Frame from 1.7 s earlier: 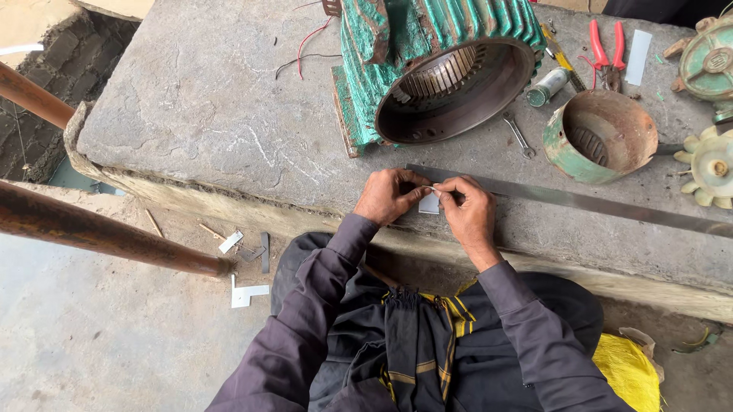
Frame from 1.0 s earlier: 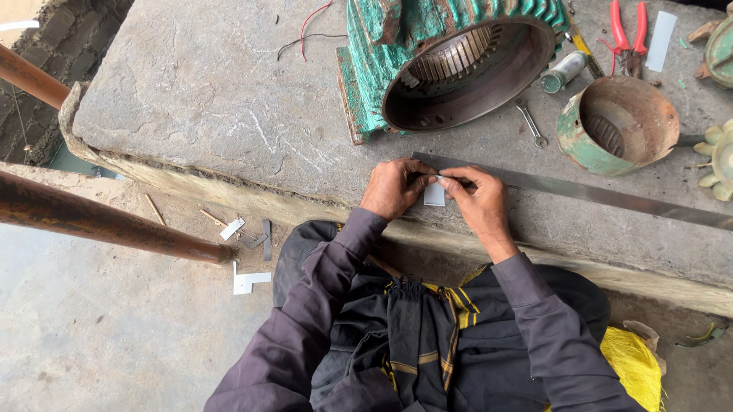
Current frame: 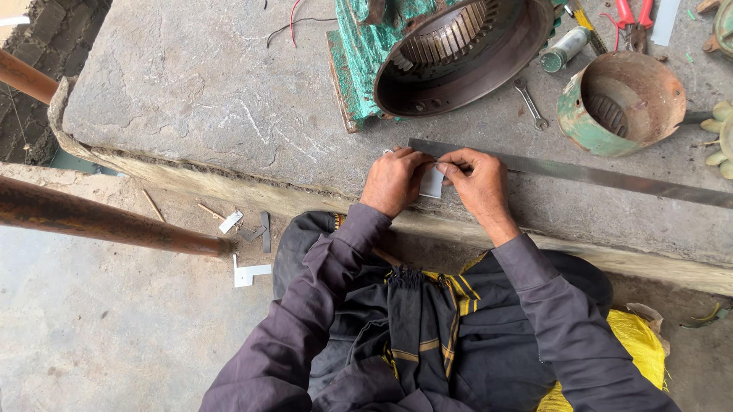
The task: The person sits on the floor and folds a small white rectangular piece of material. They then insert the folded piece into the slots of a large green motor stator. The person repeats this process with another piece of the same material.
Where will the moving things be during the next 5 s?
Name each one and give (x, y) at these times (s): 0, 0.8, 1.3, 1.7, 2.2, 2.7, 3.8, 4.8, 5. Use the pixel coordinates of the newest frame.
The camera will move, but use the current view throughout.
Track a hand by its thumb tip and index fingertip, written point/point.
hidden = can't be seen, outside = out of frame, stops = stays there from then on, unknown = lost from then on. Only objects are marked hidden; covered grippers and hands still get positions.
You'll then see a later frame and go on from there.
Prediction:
left hand: (426, 166)/(428, 161) (426, 167)/(424, 159) (426, 168)/(428, 161) (427, 168)/(428, 161) (423, 171)/(426, 161) (424, 188)/(434, 167) (428, 169)/(428, 162) stops
right hand: (439, 166)/(440, 161) (435, 172)/(437, 161) (437, 167)/(438, 162) (438, 167)/(438, 163) (441, 165)/(441, 162) (450, 179)/(446, 171) (438, 166)/(440, 162) stops

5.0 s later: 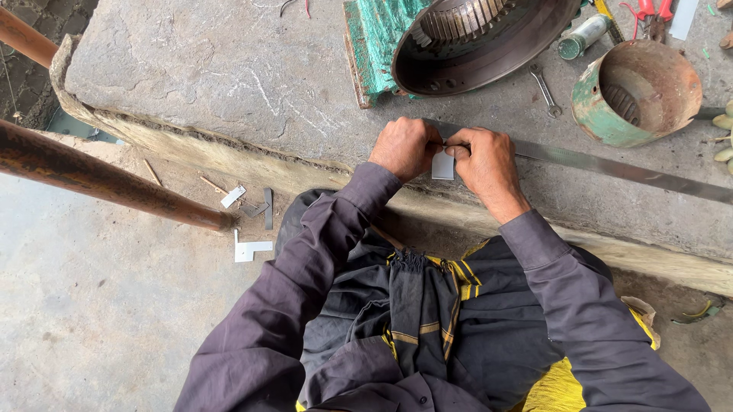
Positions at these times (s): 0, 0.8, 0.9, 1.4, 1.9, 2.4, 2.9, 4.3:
small white rectangular insulation sheet: (443, 165) (440, 168) (439, 167) (440, 166) (434, 168) (437, 171) (435, 168) (389, 306)
left hand: (436, 147)/(439, 143) (428, 151)/(437, 147) (428, 151)/(438, 146) (431, 153)/(432, 146) (436, 151)/(431, 148) (438, 156)/(434, 151) (436, 152)/(432, 149) (387, 286)/(390, 281)
right hand: (450, 148)/(449, 144) (448, 154)/(448, 150) (447, 154)/(447, 150) (447, 150)/(448, 148) (449, 156)/(447, 149) (448, 155)/(446, 154) (462, 146)/(452, 146) (465, 306)/(456, 300)

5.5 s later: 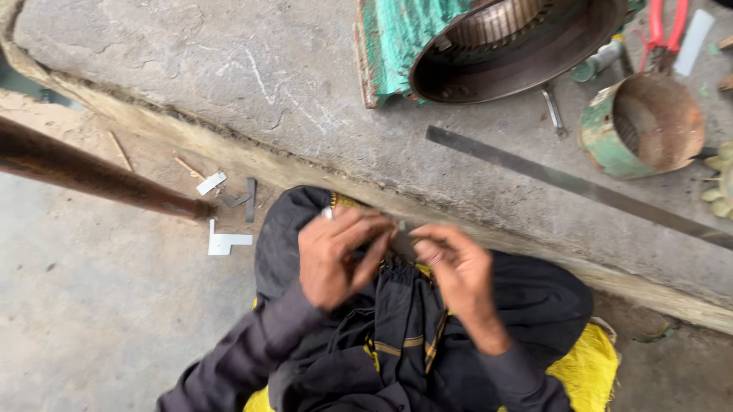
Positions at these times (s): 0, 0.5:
small white rectangular insulation sheet: (401, 238) (415, 175)
left hand: (384, 239)/(386, 223) (424, 210)/(423, 183)
right hand: (421, 247)/(417, 233) (483, 201)/(480, 194)

